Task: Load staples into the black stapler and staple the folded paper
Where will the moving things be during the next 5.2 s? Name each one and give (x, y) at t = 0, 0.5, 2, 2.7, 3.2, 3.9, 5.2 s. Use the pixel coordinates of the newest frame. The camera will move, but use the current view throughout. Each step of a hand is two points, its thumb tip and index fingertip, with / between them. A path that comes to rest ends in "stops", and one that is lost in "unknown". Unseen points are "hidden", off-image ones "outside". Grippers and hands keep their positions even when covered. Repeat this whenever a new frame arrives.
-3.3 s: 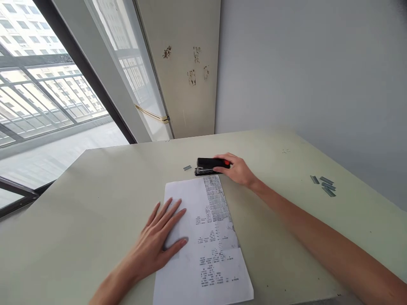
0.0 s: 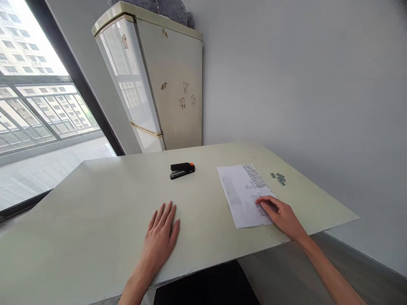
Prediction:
black stapler with orange button: (182, 170) (182, 170) (183, 170) (217, 183) (218, 186) stops
folded printed paper: (247, 194) (247, 194) (173, 222) (172, 211) (173, 207) (172, 204) (172, 204)
strip of staples: (180, 171) (180, 171) (180, 171) (180, 171) (180, 171) hidden (189, 183)
left hand: (178, 222)/(177, 204) (177, 222)/(176, 206) (152, 224)/(154, 208) (147, 214)/(150, 204) (172, 202)/(168, 187) (181, 170)/(180, 171) (189, 183)/(191, 184)
right hand: (262, 202)/(257, 204) (261, 203)/(257, 204) (184, 171)/(181, 166) (220, 183)/(217, 181) (220, 185)/(217, 184) (222, 172)/(218, 179) (222, 174)/(219, 180)

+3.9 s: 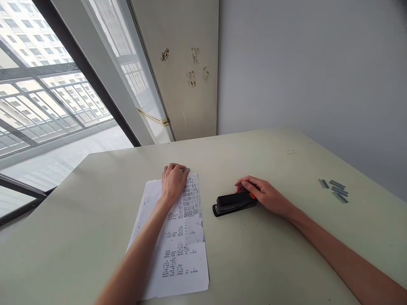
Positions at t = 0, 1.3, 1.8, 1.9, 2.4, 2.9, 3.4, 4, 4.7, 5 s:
strip of staples: hidden (195, 194) (193, 198) (192, 199) hidden hidden hidden (193, 198) (202, 208) (212, 210)
left hand: (187, 170)/(186, 170) (195, 195)/(198, 193) (192, 199)/(194, 195) (194, 200)/(195, 193) (220, 210)/(219, 207) (219, 211)/(218, 207) (210, 213)/(208, 210) (195, 211)/(194, 198) (201, 210)/(205, 207) (207, 213)/(210, 211)

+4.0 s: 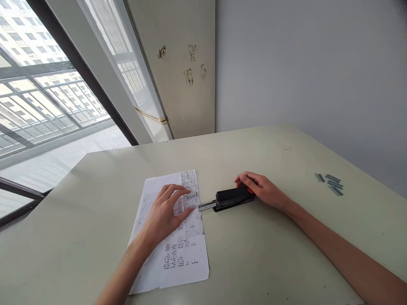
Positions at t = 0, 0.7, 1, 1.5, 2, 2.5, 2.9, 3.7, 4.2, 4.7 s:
folded printed paper: (167, 226) (167, 226) (167, 226) (167, 226) (167, 226) (167, 226) (167, 226) (169, 227) (177, 232) (189, 231)
strip of staples: (192, 194) (201, 203) (211, 205) (211, 205) (211, 204) (208, 206) hidden hidden hidden hidden
left hand: (194, 207)/(193, 194) (201, 205)/(205, 202) (206, 208)/(209, 206) (206, 207)/(209, 204) (205, 207)/(209, 205) (203, 211)/(206, 205) (220, 212)/(215, 207) (180, 174)/(175, 171) (180, 174)/(180, 180) (185, 171)/(187, 172)
right hand: (241, 176)/(236, 186) (240, 177)/(236, 186) (241, 177)/(237, 186) (241, 177)/(237, 187) (241, 177)/(237, 186) (240, 176)/(235, 186) (239, 176)/(231, 189) (235, 183)/(232, 194) stops

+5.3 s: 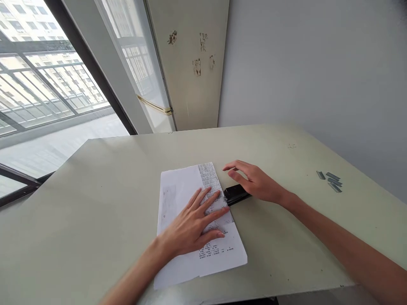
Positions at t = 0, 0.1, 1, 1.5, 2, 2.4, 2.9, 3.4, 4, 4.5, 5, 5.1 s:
black stapler with orange button: (237, 194) (237, 194) (230, 199) stops
right hand: (229, 171)/(223, 172) (224, 173)/(217, 173) (209, 180)/(206, 176) (208, 181)/(205, 176) (210, 179)/(205, 176) (212, 175)/(206, 176) (210, 178)/(206, 176) (213, 176)/(207, 176) stops

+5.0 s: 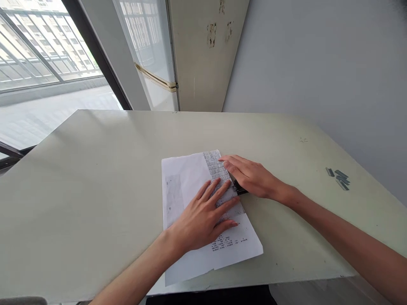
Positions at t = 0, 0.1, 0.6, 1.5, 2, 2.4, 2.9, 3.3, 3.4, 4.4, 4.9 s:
black stapler with orange button: (240, 188) (240, 188) (238, 190) (242, 187) (272, 185) (306, 191) (276, 169) (219, 170) (215, 170) (214, 171) (207, 175)
folded printed paper: (204, 211) (204, 211) (204, 211) (200, 213) (191, 218) (269, 188) (289, 186) stops
strip of staples: hidden hidden hidden hidden hidden hidden hidden hidden hidden (187, 171) (176, 166)
left hand: (237, 225)/(240, 199) (237, 225)/(240, 199) (237, 224)/(240, 199) (232, 228)/(238, 202) (175, 235)/(182, 203) (261, 197)/(262, 177) (233, 168)/(234, 159) (192, 160)/(195, 163) (193, 162)/(196, 164) (168, 149)/(174, 153) (162, 148)/(175, 152)
right hand: (227, 163)/(217, 162) (226, 163)/(217, 162) (223, 166)/(215, 162) (237, 165)/(223, 163) (283, 192)/(278, 180) (335, 203)/(318, 188) (294, 174)/(286, 166) (224, 173)/(219, 164) (218, 172)/(213, 162) (234, 159)/(224, 159) (208, 173)/(208, 175)

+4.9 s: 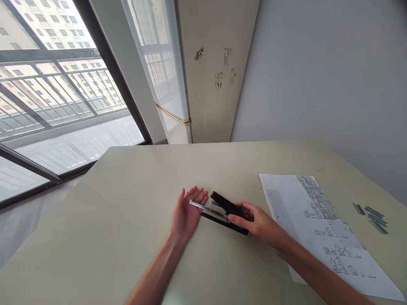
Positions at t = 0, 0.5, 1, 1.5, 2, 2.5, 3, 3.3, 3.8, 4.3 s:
black stapler with orange button: (226, 213) (211, 225) (235, 210) (214, 179) (198, 171) (199, 166) stops
folded printed paper: (317, 229) (317, 229) (317, 229) (317, 229) (317, 229) (317, 229) (317, 229) (317, 229) (294, 238) (236, 257)
strip of staples: (198, 205) hidden hidden hidden (191, 203) (219, 211) (353, 208) (360, 203) hidden hidden
left hand: (185, 187)/(196, 190) (180, 192)/(185, 191) (205, 207)/(212, 194) (189, 191)/(195, 193) (181, 189)/(192, 186) (204, 197)/(220, 197) (296, 269)/(309, 246) (292, 269)/(308, 250) (263, 290)/(281, 269) (228, 276)/(229, 247)
right hand: (229, 215)/(228, 213) (215, 220)/(212, 226) (235, 215)/(237, 205) (216, 184)/(218, 177) (203, 178)/(201, 168) (218, 213)/(216, 212) (358, 213)/(354, 211) (364, 209)/(363, 210) (326, 253)/(317, 227) (270, 273)/(261, 240)

